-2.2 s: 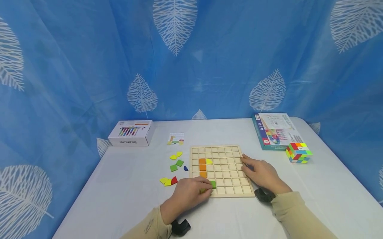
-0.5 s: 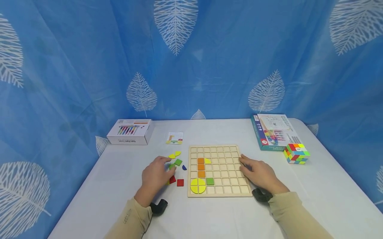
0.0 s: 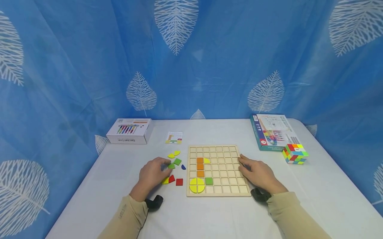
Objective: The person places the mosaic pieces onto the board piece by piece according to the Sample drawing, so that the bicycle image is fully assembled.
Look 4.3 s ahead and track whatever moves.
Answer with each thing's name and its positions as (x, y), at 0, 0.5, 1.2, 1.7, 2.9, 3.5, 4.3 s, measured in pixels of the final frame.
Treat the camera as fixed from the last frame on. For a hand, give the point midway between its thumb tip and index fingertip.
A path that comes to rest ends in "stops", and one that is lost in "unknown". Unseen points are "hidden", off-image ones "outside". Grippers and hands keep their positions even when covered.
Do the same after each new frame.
green square tile: (172, 166) (172, 166) (171, 166) (174, 165) (212, 182) (219, 186) (219, 183)
left hand: (171, 168) (171, 168) (170, 168) (175, 166) (213, 185) (221, 189) (222, 190)

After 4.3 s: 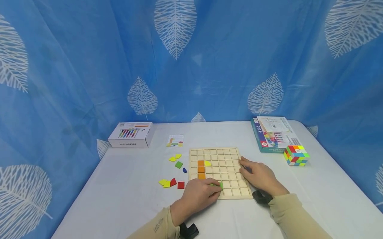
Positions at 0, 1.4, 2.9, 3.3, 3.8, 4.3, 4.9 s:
green square tile: (178, 165) (178, 165) (179, 163) (192, 169) (206, 176) (217, 181) (226, 186)
left hand: (223, 192) (203, 173) (179, 166) (192, 171) (207, 179) (218, 185) (227, 188)

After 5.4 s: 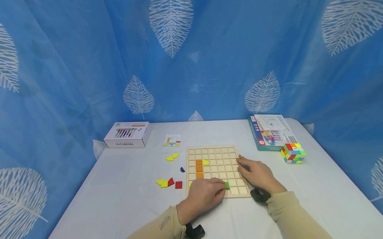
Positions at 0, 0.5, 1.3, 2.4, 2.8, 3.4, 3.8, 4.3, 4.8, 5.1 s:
blue semicircle tile: (183, 170) (183, 170) (183, 170) (183, 171) (183, 170) (183, 170) (182, 170) (193, 171) (217, 192) (218, 192)
left hand: (227, 189) (227, 191) (221, 183) (182, 172) (184, 172) (185, 172) (184, 171) (196, 174) (220, 194) (220, 194)

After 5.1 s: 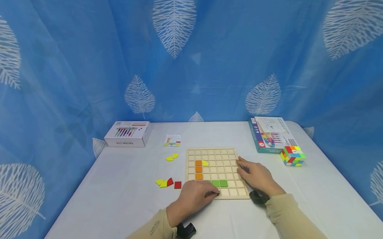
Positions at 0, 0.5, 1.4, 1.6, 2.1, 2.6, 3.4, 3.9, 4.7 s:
left hand: (220, 195) (220, 201) (217, 199) (218, 197) (218, 194) (178, 162) (174, 183) (172, 181) (174, 178)

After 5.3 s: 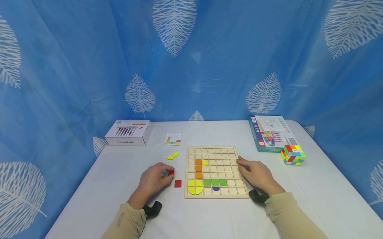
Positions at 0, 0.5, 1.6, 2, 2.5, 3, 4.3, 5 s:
red quarter-circle tile: (171, 173) (184, 174) (195, 172) (211, 171) (225, 172) (230, 174) stops
left hand: (175, 175) (187, 177) (198, 175) (214, 173) (229, 174) (234, 176) (187, 178) (178, 183)

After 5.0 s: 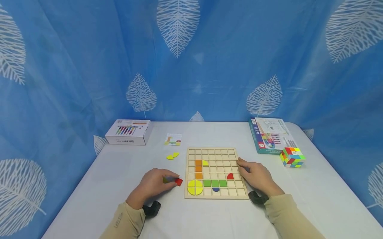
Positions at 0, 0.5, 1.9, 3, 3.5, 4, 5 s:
red square tile: (178, 181) (180, 180) (221, 164) (239, 177) stops
left hand: (179, 183) (181, 181) (222, 167) (240, 180) (240, 181) (240, 184) (241, 181)

